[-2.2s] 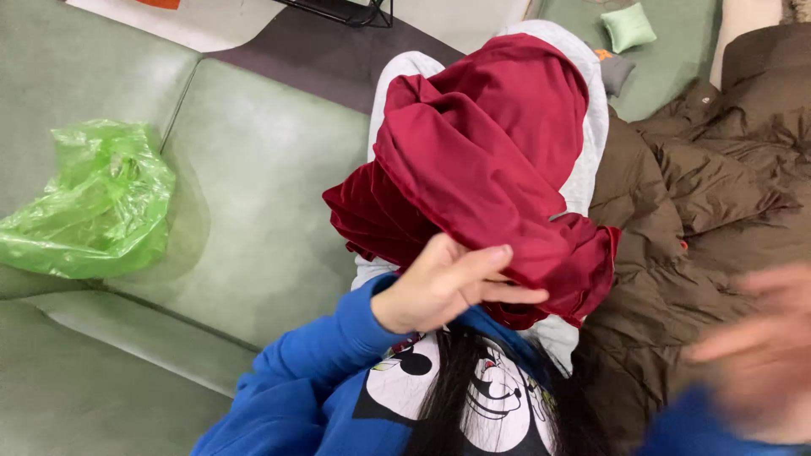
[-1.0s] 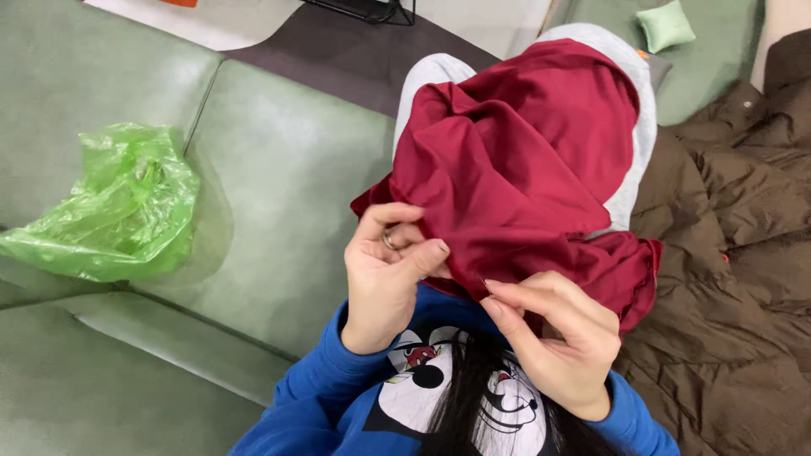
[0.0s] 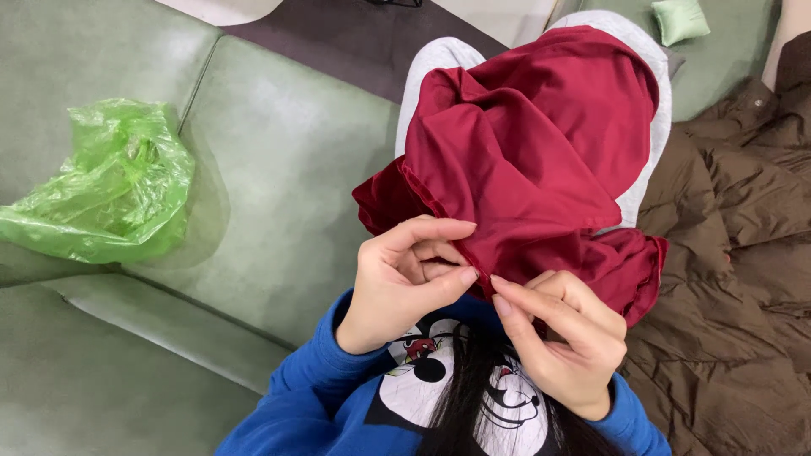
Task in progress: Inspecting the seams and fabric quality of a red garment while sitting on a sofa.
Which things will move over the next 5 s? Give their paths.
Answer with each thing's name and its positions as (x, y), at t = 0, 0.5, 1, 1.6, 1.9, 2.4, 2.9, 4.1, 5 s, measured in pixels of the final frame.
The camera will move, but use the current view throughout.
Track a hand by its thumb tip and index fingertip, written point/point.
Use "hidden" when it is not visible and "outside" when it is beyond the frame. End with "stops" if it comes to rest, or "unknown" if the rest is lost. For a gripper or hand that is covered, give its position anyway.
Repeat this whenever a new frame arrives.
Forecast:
right hand: (497, 292)/(502, 276) (506, 286)/(504, 277) (507, 289)/(504, 279) (489, 291)/(502, 280) (500, 282)/(502, 280) (499, 279)/(506, 272) (515, 286)/(501, 275) (504, 288)/(497, 280) (506, 284)/(507, 272)

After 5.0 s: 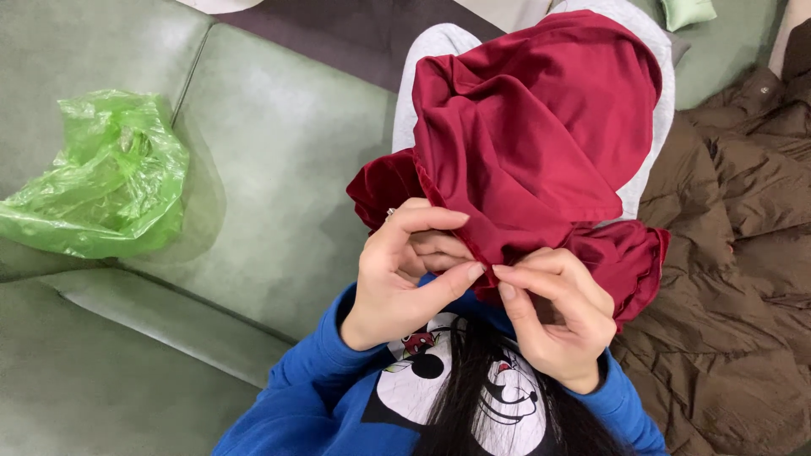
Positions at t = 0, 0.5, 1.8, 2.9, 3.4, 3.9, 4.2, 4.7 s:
left hand: (480, 271)/(460, 221) (466, 255)/(462, 220) (466, 262)/(460, 220) (471, 258)/(459, 228) (473, 269)/(466, 225) (474, 272)/(468, 226) (477, 274)/(473, 223) (478, 267)/(462, 237)

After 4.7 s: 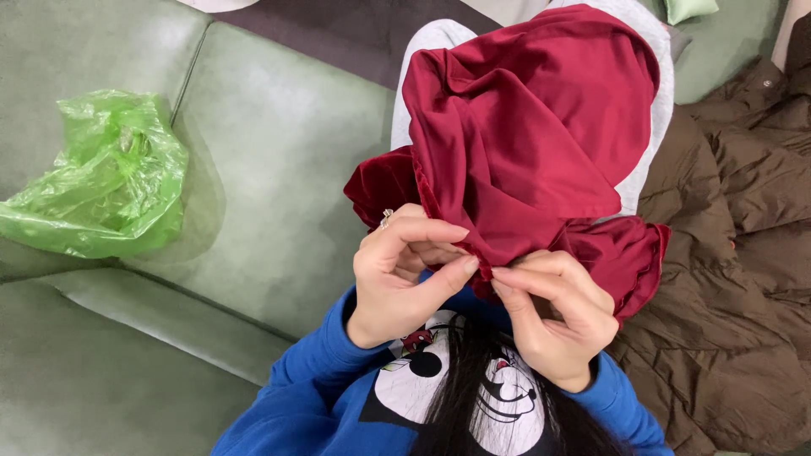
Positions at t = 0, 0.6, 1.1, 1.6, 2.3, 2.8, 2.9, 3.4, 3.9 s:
left hand: (474, 264)/(457, 234) (480, 269)/(464, 219) (468, 251)/(460, 214) (468, 250)/(456, 211) (486, 259)/(476, 207) (507, 260)/(505, 211) (512, 256)/(511, 210) (517, 252)/(535, 217) (518, 267)/(522, 258)
right hand: (496, 272)/(501, 270) (506, 269)/(512, 271) (510, 263)/(512, 261) (504, 265)/(506, 260) (499, 250)/(503, 261) (507, 245)/(526, 259) (510, 239)/(529, 258) (535, 227)/(539, 223) (707, 154)/(697, 173)

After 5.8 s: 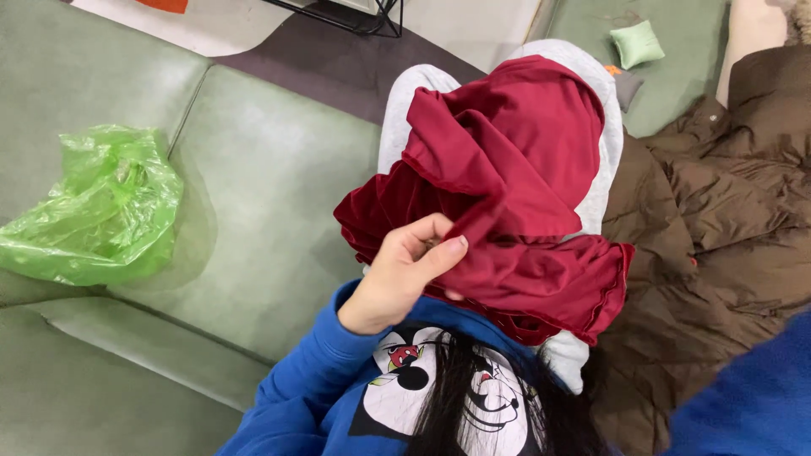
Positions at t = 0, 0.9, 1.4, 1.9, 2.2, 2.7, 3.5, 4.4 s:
red garment: (494, 203) (512, 215) (517, 258) (571, 198) (554, 242) (515, 204) (532, 197) (536, 195)
left hand: (461, 242)/(468, 247) (441, 96)/(448, 88) (456, 101)/(464, 118) (484, 24)/outside (457, 142)/(448, 128) (563, 269)/(582, 234) (540, 298)/(547, 254) (537, 299)/(541, 259)

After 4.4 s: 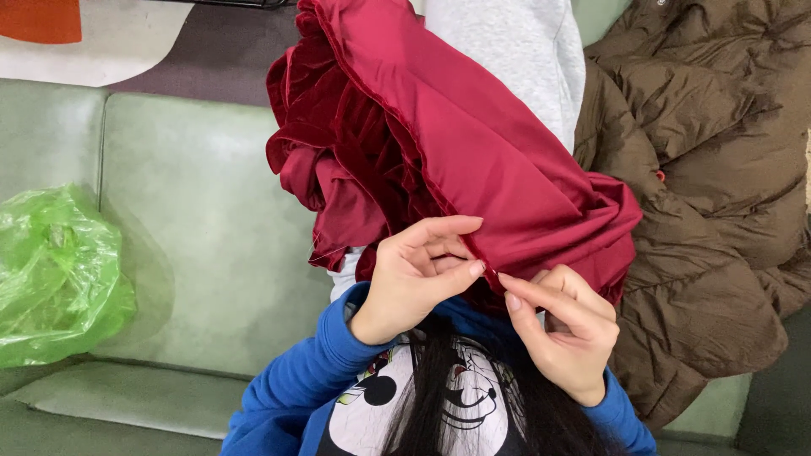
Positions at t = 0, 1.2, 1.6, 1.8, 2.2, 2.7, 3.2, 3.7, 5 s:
left hand: (480, 271)/(477, 225) (481, 279)/(474, 239) (485, 284)/(484, 235) (483, 280)/(470, 229) (472, 266)/(469, 229) (474, 272)/(472, 235) (471, 271)/(462, 236) (476, 274)/(472, 224) (463, 265)/(456, 221)
right hand: (507, 291)/(507, 274) (496, 291)/(503, 281) (498, 284)/(504, 281) (497, 282)/(506, 278) (500, 282)/(501, 273) (501, 279)/(502, 275) (482, 288)/(492, 279) (487, 270)/(493, 273) (487, 266)/(487, 269)

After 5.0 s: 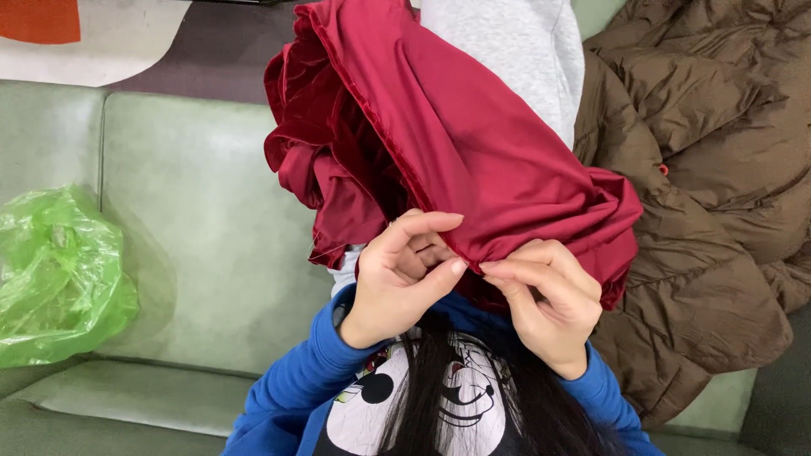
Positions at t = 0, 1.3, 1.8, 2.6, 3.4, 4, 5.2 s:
red garment: (451, 148) (451, 150) (451, 150) (449, 151) (450, 153) (444, 153) (430, 167)
left hand: (462, 263)/(454, 218) (456, 260)/(437, 209) (445, 245)/(432, 219) (448, 251)/(434, 219) (458, 265)/(448, 224) (469, 244)/(465, 202) (479, 246)/(477, 237)
right hand: (486, 263)/(486, 266) (487, 260)/(482, 264) (489, 265)/(485, 264) (486, 261)/(481, 265) (482, 254)/(481, 262) (474, 250)/(473, 242) (580, 82)/(589, 106)

